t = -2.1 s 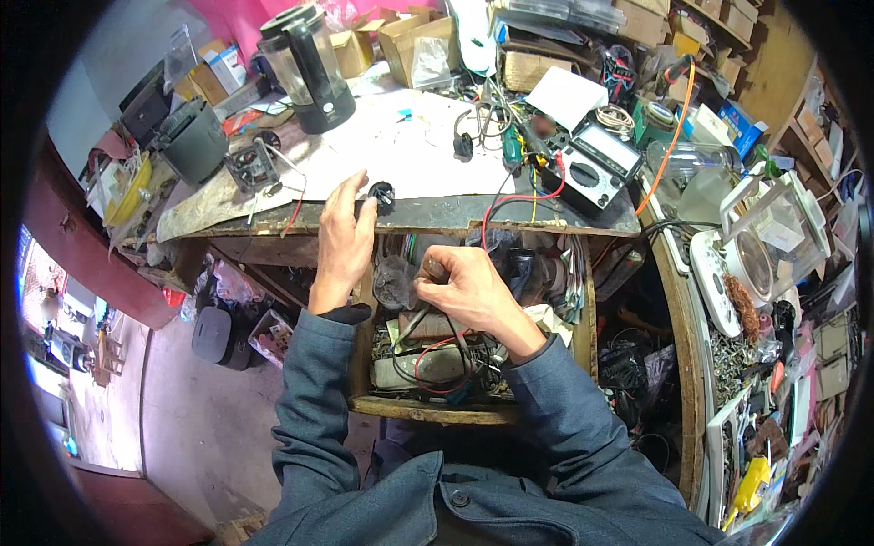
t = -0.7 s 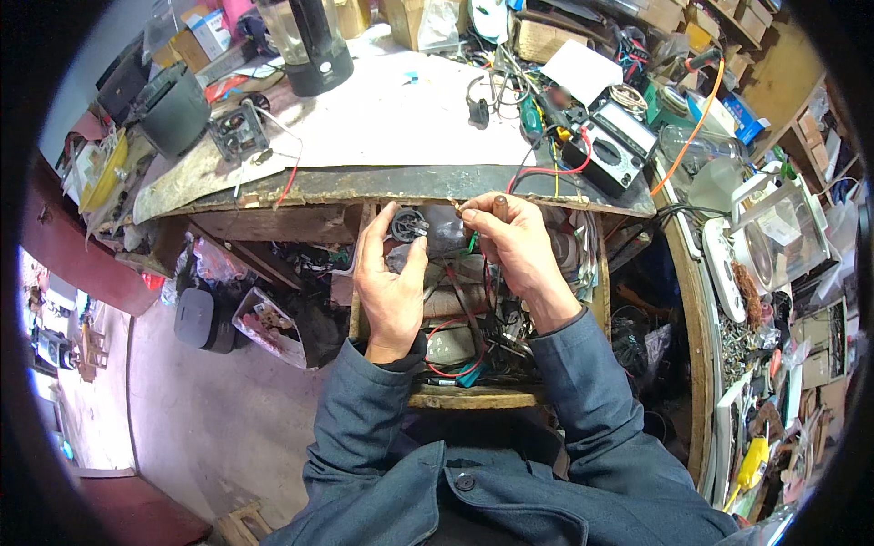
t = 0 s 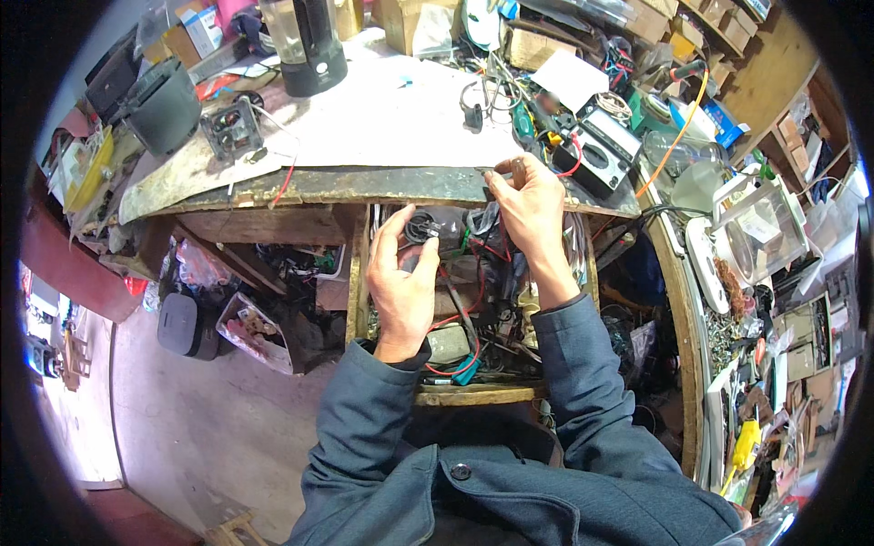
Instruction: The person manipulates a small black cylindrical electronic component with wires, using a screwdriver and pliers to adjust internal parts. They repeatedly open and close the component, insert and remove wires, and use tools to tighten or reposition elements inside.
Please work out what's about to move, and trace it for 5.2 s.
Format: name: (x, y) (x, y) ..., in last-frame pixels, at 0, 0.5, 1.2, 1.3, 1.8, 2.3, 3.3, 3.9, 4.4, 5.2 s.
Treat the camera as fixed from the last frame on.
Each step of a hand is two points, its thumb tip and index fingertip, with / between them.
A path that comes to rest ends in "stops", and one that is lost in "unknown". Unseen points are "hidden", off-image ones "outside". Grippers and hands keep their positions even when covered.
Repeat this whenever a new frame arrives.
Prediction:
small round black connector: (421, 227) (404, 230) (387, 246) (387, 246) (388, 246) (386, 250) (395, 254) (402, 255) (404, 256) (411, 253)
long screwdriver with amber and red handle: (511, 194) (545, 215) (518, 213) (519, 213) (520, 213) (512, 207) (521, 203) (528, 201) (531, 200) (428, 209)
left hand: (431, 242)/(413, 209) (421, 244)/(397, 209) (402, 257)/(379, 227) (402, 257)/(379, 226) (403, 256)/(380, 227) (407, 259)/(377, 234) (414, 261)/(386, 236) (421, 264)/(394, 238) (423, 264)/(396, 239) (430, 267)/(404, 235)
right hand: (489, 172)/(499, 173) (588, 153)/(554, 171) (604, 179)/(574, 183) (607, 178)/(577, 183) (607, 177)/(577, 182) (536, 177)/(550, 148) (485, 214)/(483, 190) (479, 219)/(478, 197) (471, 222)/(475, 200) (436, 248)/(438, 248)

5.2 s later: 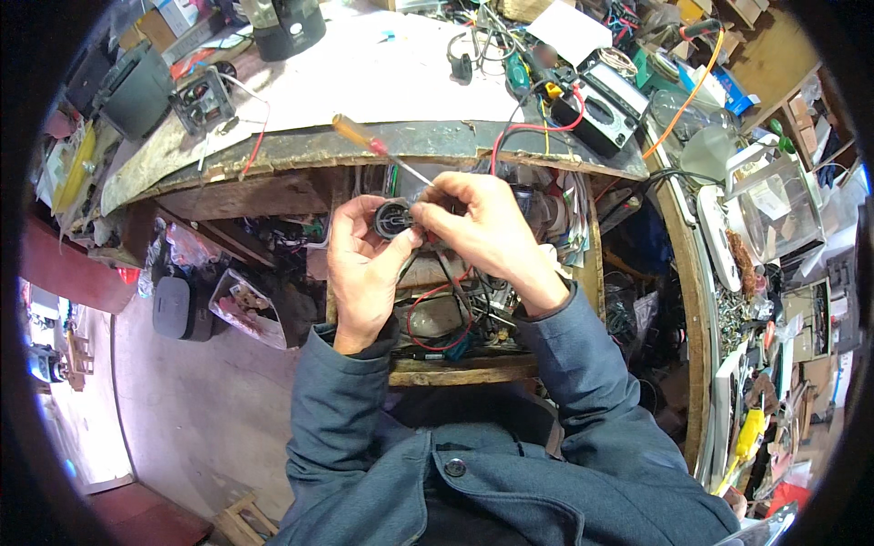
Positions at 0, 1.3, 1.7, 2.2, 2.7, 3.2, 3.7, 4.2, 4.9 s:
long screwdriver with amber and red handle: (404, 167) (453, 80) (453, 80) (586, 137) (546, 157) (545, 155) (536, 164) (537, 155) (479, 164)
left hand: (415, 233)/(385, 198) (414, 231)/(389, 200) (425, 235)/(402, 202) (414, 230)/(390, 195) (414, 229)/(391, 196) (415, 232)/(394, 198) (413, 230)/(390, 200) (408, 232)/(386, 203) (400, 229)/(375, 195)
right hand: (421, 211)/(423, 211) (440, 182)/(441, 181) (491, 126)/(499, 121) (542, 133)/(514, 138) (476, 171)/(471, 177) (472, 171)/(468, 175) (453, 191)/(464, 177) (469, 183)/(463, 159) (430, 206)/(434, 191)

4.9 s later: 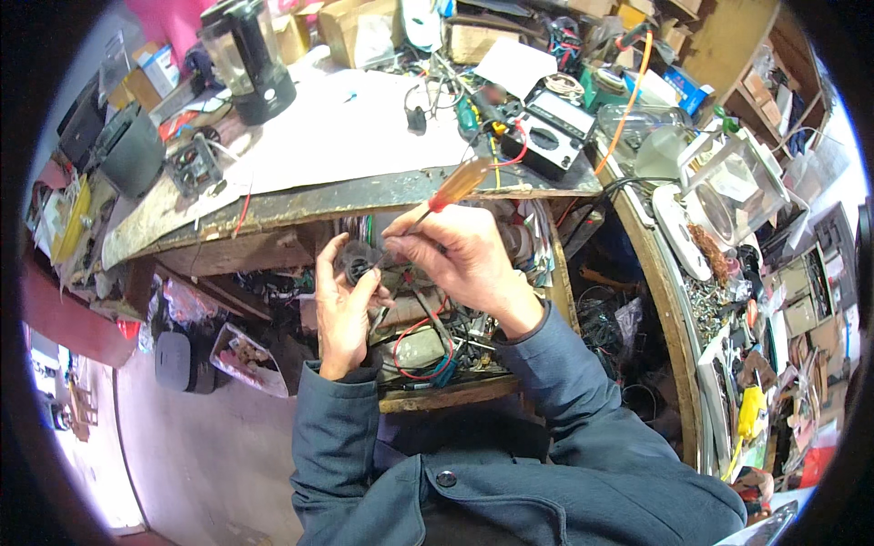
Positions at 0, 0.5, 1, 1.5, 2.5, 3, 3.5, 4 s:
small round black connector: (358, 265) (336, 282) (329, 279) (319, 284) stops
long screwdriver with amber and red handle: (432, 207) (413, 214) (423, 228) (417, 244) (429, 241) (424, 241) (415, 243) (411, 242)
left hand: (377, 272)/(353, 244) (349, 273)/(350, 267) (322, 265)/(330, 260) (308, 271)/(317, 263) (314, 271)/(325, 265) (315, 271)/(324, 265) (312, 268)/(327, 262) (307, 269)/(324, 263)
right hand: (395, 248)/(396, 235) (415, 230)/(418, 206) (445, 201)/(452, 208) (449, 230)/(454, 222) (461, 221)/(459, 214) (458, 205)/(461, 201) (464, 206)/(459, 202) (464, 220)/(463, 217)

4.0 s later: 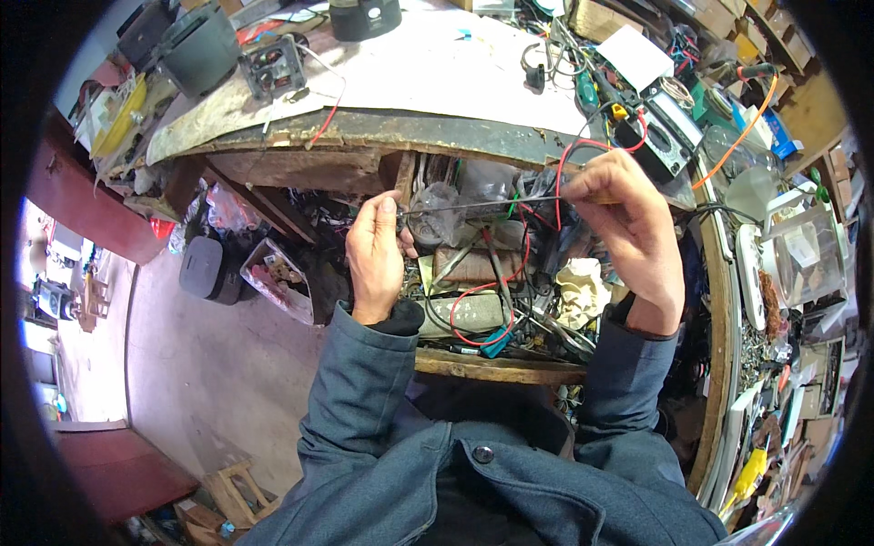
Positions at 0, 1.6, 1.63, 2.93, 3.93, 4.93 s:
small round black connector: (397, 218) (407, 213) (409, 213) (451, 222) (448, 213) (449, 215)
long screwdriver with amber and red handle: (526, 201) (560, 176) (584, 173) hidden hidden hidden
left hand: (385, 199)/(403, 198) (415, 214)/(419, 196) (416, 214)/(420, 195) (465, 241)/(456, 195) (459, 231)/(451, 187) (465, 234)/(442, 198)
right hand: (583, 194)/(583, 191) (622, 161)/(661, 103) (624, 165)/(655, 107) (468, 220)/(477, 211) (472, 209)/(480, 202) (529, 142)/(534, 131)

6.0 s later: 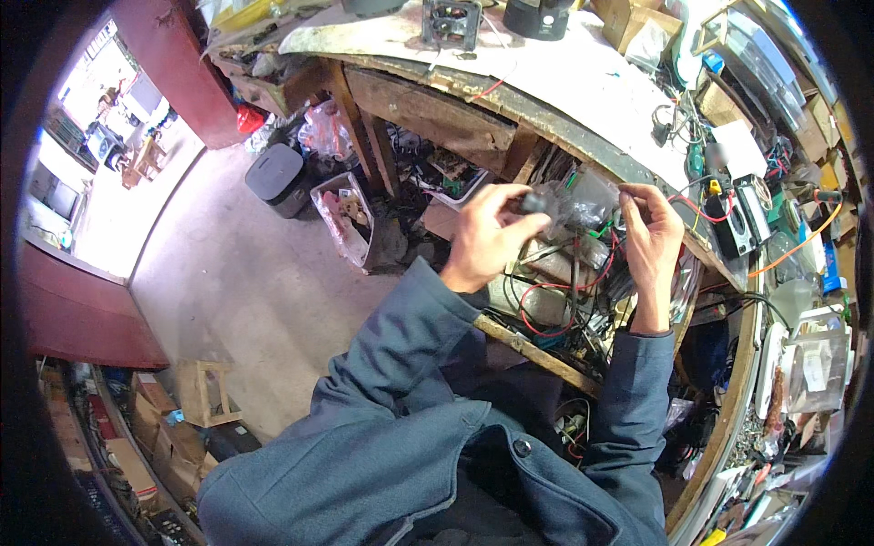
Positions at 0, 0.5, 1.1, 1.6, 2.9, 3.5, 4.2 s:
small round black connector: (530, 205) (373, 185) hidden hidden hidden hidden hidden
left hand: (536, 220)/(526, 192) (385, 184)/(381, 181) (489, 174)/(493, 159) (624, 241)/(636, 233) (616, 268)/(606, 261) (599, 203)/(604, 200) (592, 193)/(593, 197)
right hand: (625, 195)/(624, 190) (622, 197)/(622, 188) (646, 187)/(642, 171) (711, 204)/(703, 198) (672, 183)/(670, 186) (612, 209)/(607, 216) (627, 201)/(627, 202)

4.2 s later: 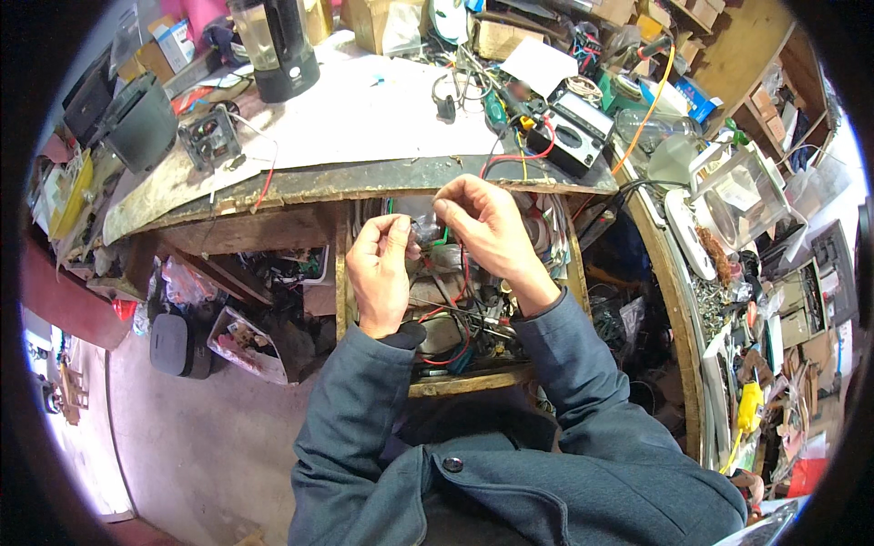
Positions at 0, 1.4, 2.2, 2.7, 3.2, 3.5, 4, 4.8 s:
small metal contact piece: (411, 221) (408, 211) (434, 222) (463, 241) (471, 256) (467, 255) (463, 258) (462, 264)
left hand: (407, 219)/(412, 220) (406, 215)/(406, 213) (431, 227)/(434, 226) (453, 243)/(455, 240) (463, 252)/(463, 251) (458, 252)/(459, 260) (450, 256)/(455, 265) (455, 261)/(458, 259)
right hand: (445, 203)/(446, 204) (457, 171)/(465, 171) (719, 307)/(717, 308) (730, 303)/(727, 297) (485, 268)/(487, 264) (473, 260)/(468, 266) (482, 256)/(469, 269) (472, 265)/(468, 267)

